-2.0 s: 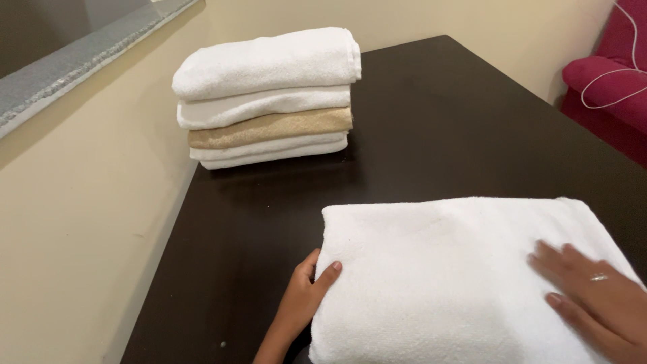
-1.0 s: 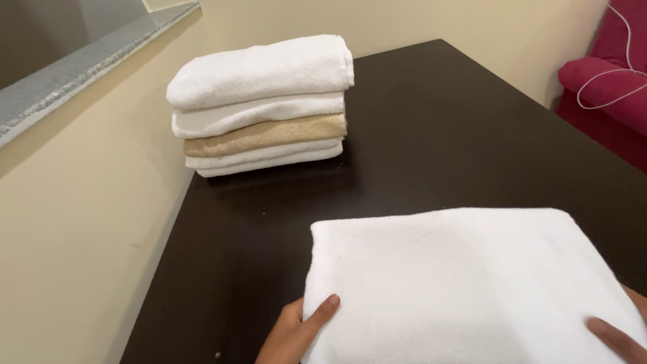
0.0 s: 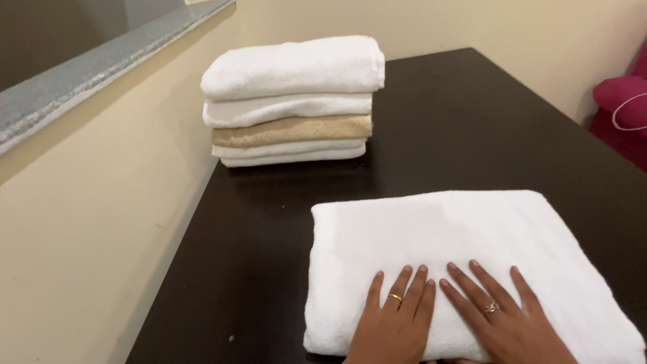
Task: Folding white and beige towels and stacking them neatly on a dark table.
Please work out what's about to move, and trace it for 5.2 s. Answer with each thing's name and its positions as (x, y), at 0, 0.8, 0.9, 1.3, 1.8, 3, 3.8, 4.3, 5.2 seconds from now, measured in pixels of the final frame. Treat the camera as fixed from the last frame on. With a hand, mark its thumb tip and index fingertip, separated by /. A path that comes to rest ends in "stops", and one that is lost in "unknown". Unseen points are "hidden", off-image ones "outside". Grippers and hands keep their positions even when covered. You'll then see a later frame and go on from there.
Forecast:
white towel: (460, 273) (432, 214) (429, 202) (413, 183) (433, 195) (459, 242) (418, 215) stops
left hand: (437, 325)/(426, 282) (340, 270)/(348, 224) (338, 257)/(348, 213) (317, 229)/(312, 188) (317, 241)/(316, 198) (311, 172)/(292, 177) (461, 258)/(432, 218) (484, 240)/(489, 208) (457, 256)/(444, 207)
right hand: (447, 359)/(448, 283) (537, 281)/(520, 220) (526, 261)/(517, 206) (519, 234)/(517, 191) (554, 246)/(537, 198) (595, 199)/(585, 203) (503, 276)/(497, 245) (504, 272)/(503, 246) (539, 238)/(522, 236)

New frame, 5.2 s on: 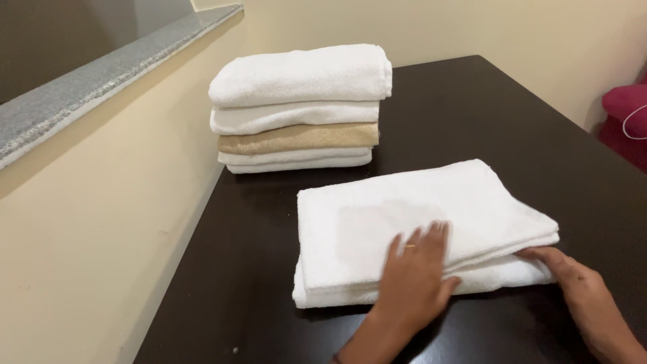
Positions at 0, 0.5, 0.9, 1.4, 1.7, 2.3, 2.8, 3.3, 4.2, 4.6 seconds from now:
white towel: (414, 233) (417, 234) (410, 236) (413, 237) (418, 234) (414, 239) (435, 266) (431, 288) (435, 285) (437, 285)
left hand: (457, 279)/(444, 228) (321, 271)/(351, 251) (302, 291)/(305, 251) (284, 296)/(304, 264) (270, 287)/(288, 260) (436, 190)/(409, 162) (459, 258)/(424, 224) (384, 264)/(365, 235) (316, 282)/(300, 230) (302, 272)/(302, 228)
right hand: (543, 259)/(526, 256) (516, 263)/(540, 229) (522, 272)/(524, 237) (536, 270)/(544, 258) (562, 265)/(557, 254) (584, 261)/(592, 244) (485, 239)/(482, 225) (432, 262)/(434, 229) (558, 278)/(551, 232) (546, 300)/(553, 226)

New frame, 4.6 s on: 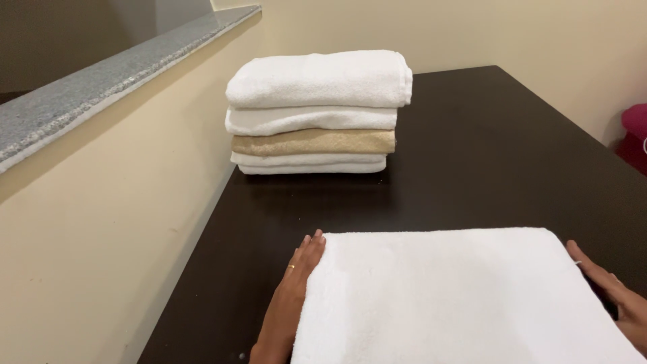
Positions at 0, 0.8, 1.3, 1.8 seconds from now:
white towel: (455, 303) (463, 282) (460, 271) (448, 263)
left hand: (319, 281)/(322, 236) (324, 274)/(338, 275) (340, 272)/(325, 260) (358, 286)/(330, 256)

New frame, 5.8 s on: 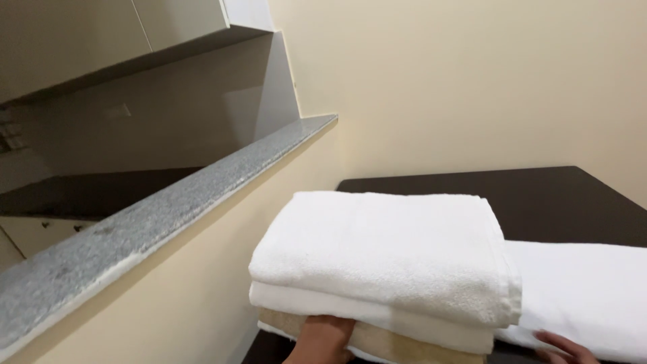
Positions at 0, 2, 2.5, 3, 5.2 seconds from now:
white towel: (384, 253) outside outside outside outside
white towel: (374, 317) (374, 317) (374, 317) (374, 317) outside
left hand: (352, 352)/(358, 301) (499, 180)/(489, 179) (539, 286)/(508, 269) (569, 329)/(551, 295) (498, 207)/(472, 208)

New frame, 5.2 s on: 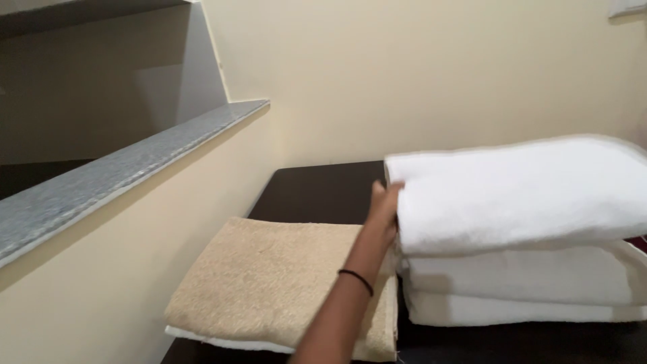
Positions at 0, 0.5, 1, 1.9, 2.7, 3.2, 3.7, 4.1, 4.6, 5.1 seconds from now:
white towel: (526, 275) (526, 275) (526, 275) (526, 275) (552, 300) (535, 302) (535, 295) stops
white towel: (526, 197) (540, 227) (539, 227) (530, 235) stops
left hand: (404, 182)/(386, 183) (443, 217)/(419, 204) (515, 315)/(533, 244) (493, 345)/(477, 320) (492, 357)/(469, 306) (483, 354)/(468, 317) (484, 354)/(462, 311) (491, 341)/(484, 315) (477, 329)/(451, 283) (488, 353)/(472, 302)

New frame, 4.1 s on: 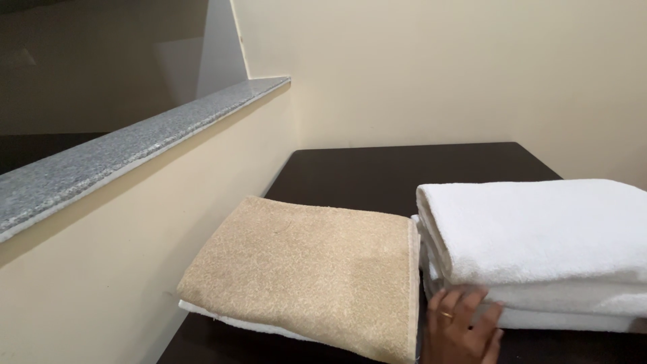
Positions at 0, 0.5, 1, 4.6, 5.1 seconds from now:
beige towel: (306, 275) (306, 275) (306, 275) (542, 207) (544, 204)
left hand: (495, 337)/(490, 310) (482, 323)/(458, 276) (492, 348)/(478, 296) (493, 311)/(499, 243) (473, 289)/(497, 242)
right hand: (505, 326)/(493, 297) (486, 311)/(456, 269) (500, 327)/(482, 280) (567, 287)/(641, 256) (564, 315)/(598, 267)

